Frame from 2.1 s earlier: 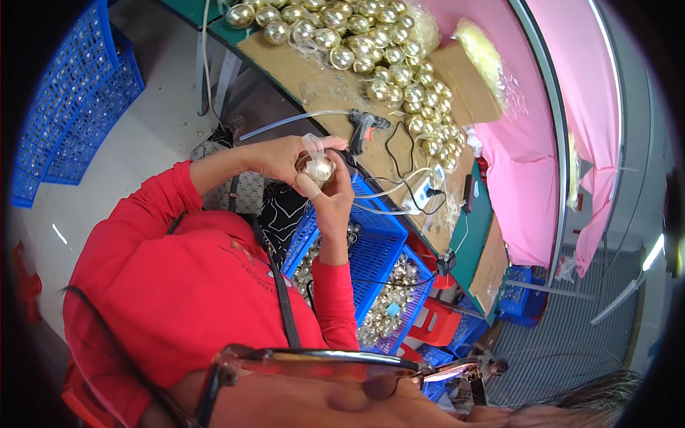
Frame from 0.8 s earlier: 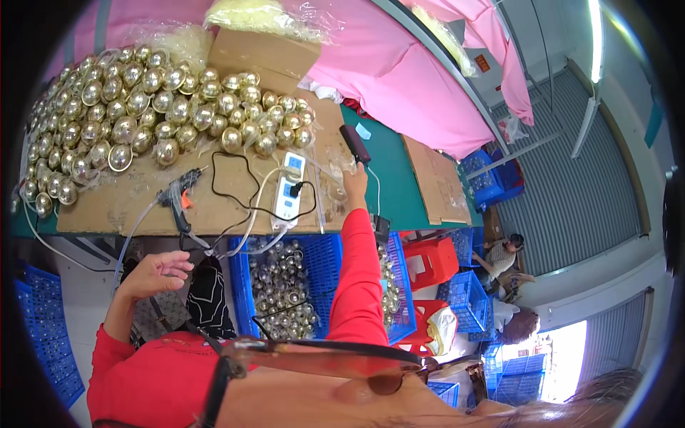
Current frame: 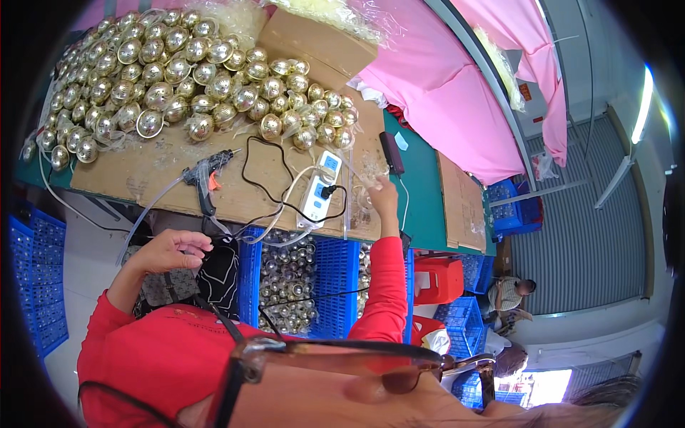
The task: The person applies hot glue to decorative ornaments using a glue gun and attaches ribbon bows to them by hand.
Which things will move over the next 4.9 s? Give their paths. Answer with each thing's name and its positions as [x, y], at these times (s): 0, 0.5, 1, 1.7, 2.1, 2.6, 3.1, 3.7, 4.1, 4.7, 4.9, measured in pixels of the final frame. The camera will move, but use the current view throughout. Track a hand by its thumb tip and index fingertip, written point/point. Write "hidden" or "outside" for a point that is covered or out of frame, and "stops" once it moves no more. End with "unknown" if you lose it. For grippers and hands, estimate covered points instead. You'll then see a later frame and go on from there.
gold ball ornament with ribbon loop: hidden hidden hidden [374, 130] [374, 130] [374, 130] [378, 133] [399, 122] [307, 139] [247, 184] [227, 201]
bunch of sheer ribbon bows: [370, 179] [369, 193] [369, 193] [369, 193] [371, 184] [366, 193] stops
left hand: [198, 266]/[208, 244] [180, 261]/[186, 252] [189, 242]/[192, 236] [185, 245]/[189, 238] [179, 250]/[184, 244] [169, 262]/[174, 253] [174, 241]/[178, 235] [164, 232]/[169, 218] unknown
right hand: [372, 186]/[377, 179] [373, 148]/[382, 138] [350, 126]/[351, 120] [386, 143]/[384, 139] [382, 176]/[385, 170] [392, 171]/[395, 163] [374, 130]/[378, 133] [391, 123]/[404, 121] [299, 151]/[327, 112] [184, 234]/[205, 182] [180, 247]/[200, 195]

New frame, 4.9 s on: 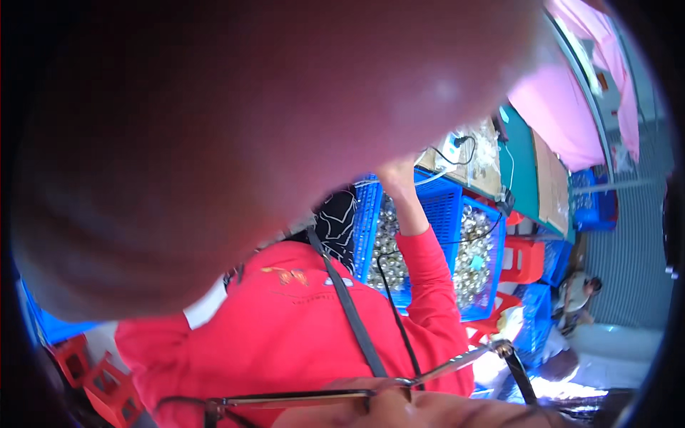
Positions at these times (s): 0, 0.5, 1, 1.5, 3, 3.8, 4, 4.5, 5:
gold ball ornament with ribbon loop: [416, 116] [375, 143] [372, 157] [362, 167] [344, 163] [330, 159] stops
right hand: [358, 153]/[381, 113] [356, 161]/[382, 120] [357, 172]/[379, 134] [348, 190]/[368, 150] [341, 179]/[347, 139] [336, 178]/[328, 141] [336, 178]/[326, 141] [322, 182]/[323, 142] [329, 180]/[327, 143]

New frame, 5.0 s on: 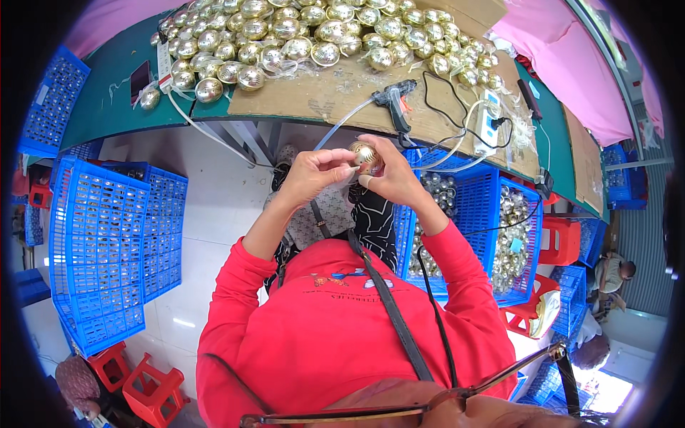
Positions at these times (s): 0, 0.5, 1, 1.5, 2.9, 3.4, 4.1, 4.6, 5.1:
gold ball ornament with ribbon loop: [364, 157] [361, 164] [355, 165] [350, 170] [349, 174] [354, 168] [344, 170] stops
left hand: [349, 171]/[352, 156] [343, 167]/[349, 155] [332, 159]/[340, 149] [326, 156]/[333, 145] [310, 157]/[315, 143] [297, 155]/[306, 138] [361, 193]/[341, 146] [355, 190]/[335, 149] [359, 191]/[337, 151]
right hand: [369, 178]/[363, 139] [369, 183]/[361, 145] [365, 185]/[355, 146] [356, 193]/[347, 150] [353, 191]/[350, 150] [360, 180]/[360, 143] [354, 176]/[348, 146] [355, 170]/[346, 149] [351, 179]/[347, 149]

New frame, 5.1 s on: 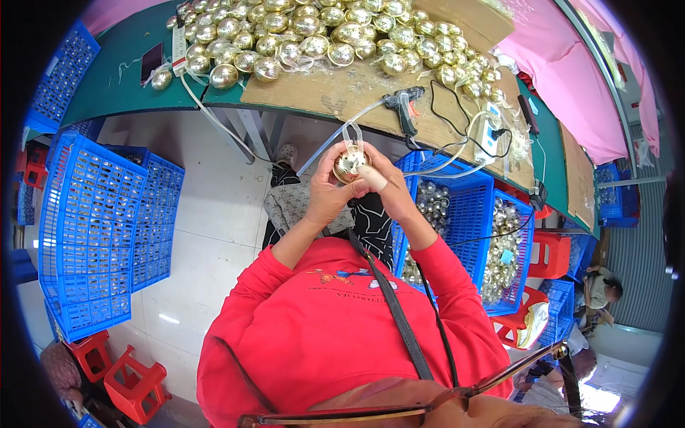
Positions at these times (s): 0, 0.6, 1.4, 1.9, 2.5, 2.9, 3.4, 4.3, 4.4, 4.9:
gold ball ornament with ribbon loop: [351, 166] [358, 172] [352, 178] [349, 183] [348, 182] [350, 176] [328, 158] [322, 142] [322, 140] [328, 140]
hot glue gun with orange trigger: [402, 105] [402, 105] [402, 105] [402, 105] [402, 105] [402, 105] [403, 102] [434, 101] [425, 120] [376, 167]
left hand: [367, 185]/[347, 146] [350, 197]/[351, 141] [353, 155]/[365, 164] [353, 165]/[363, 174] [349, 158]/[362, 170] [349, 156]/[361, 168] [327, 134]/[338, 144] [322, 116]/[333, 125] [323, 113]/[334, 122] [328, 112]/[339, 123]
right hand: [361, 172]/[358, 145] [357, 185]/[360, 154] [342, 197]/[343, 162] [348, 197]/[342, 161] [346, 189]/[341, 163] [349, 183]/[354, 146] [396, 115]/[415, 111] [420, 115]/[416, 109] [408, 133]/[403, 123] [361, 181]/[372, 177]

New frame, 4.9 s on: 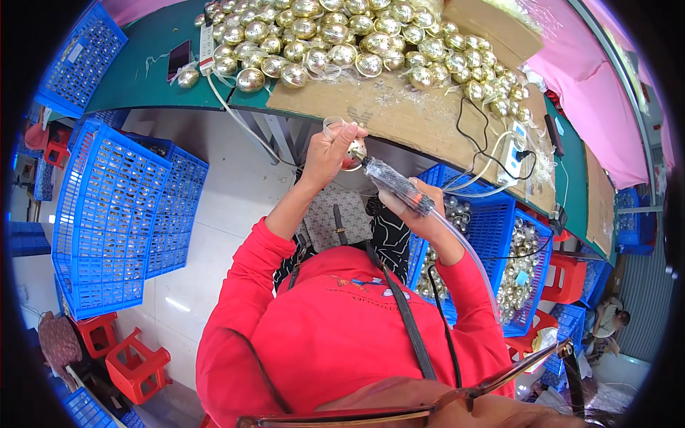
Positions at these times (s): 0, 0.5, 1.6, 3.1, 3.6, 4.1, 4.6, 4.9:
gold ball ornament with ribbon loop: [351, 154] [349, 158] [366, 206] [357, 209] [363, 213] [341, 176] stops
hot glue gun with orange trigger: [397, 185] [404, 190] [381, 156] [375, 160] [388, 159] [423, 181] [391, 209] [388, 209]
left hand: [352, 126]/[363, 136] [351, 131]/[362, 140] [376, 177]/[385, 188] [371, 177]/[379, 192] [378, 182]/[387, 195] [344, 150]/[357, 158] [344, 145]/[354, 151] [343, 147]/[353, 151]
right hand: [382, 198]/[393, 195] [386, 200]/[395, 196] [431, 202]/[440, 185] [413, 219]/[421, 213] [390, 169]/[380, 159] [412, 195]/[407, 188] [378, 220]/[388, 212] [376, 221]/[387, 216]

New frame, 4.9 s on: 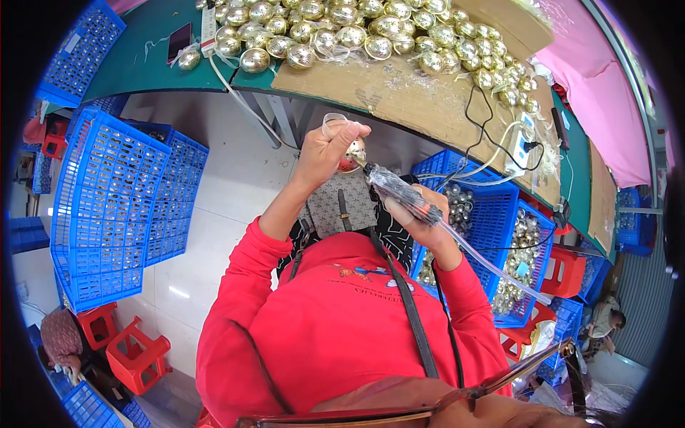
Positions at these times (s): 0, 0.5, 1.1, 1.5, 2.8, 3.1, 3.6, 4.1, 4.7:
gold ball ornament with ribbon loop: [350, 154] [349, 154] [350, 157] [351, 158] [352, 160] [354, 160] [349, 153] [333, 142] [336, 130]
hot glue gun with orange trigger: [402, 194] [402, 192] [406, 196] [399, 198] [416, 199] [407, 196] [430, 172] [439, 100] [442, 106]
left hand: [354, 129]/[364, 134] [353, 129]/[363, 135] [352, 131]/[364, 138] [356, 131]/[366, 135] [355, 134]/[366, 143] [357, 134]/[368, 138] [349, 129]/[362, 135] [326, 115]/[339, 121] [332, 101]/[345, 109]
right hand: [387, 206]/[397, 201] [387, 204]/[396, 198] [388, 208]/[398, 205] [383, 209]/[394, 208] [397, 210]/[404, 206] [391, 207]/[398, 201] [414, 180]/[422, 175] [428, 112]/[444, 108] [535, 148]/[538, 146]

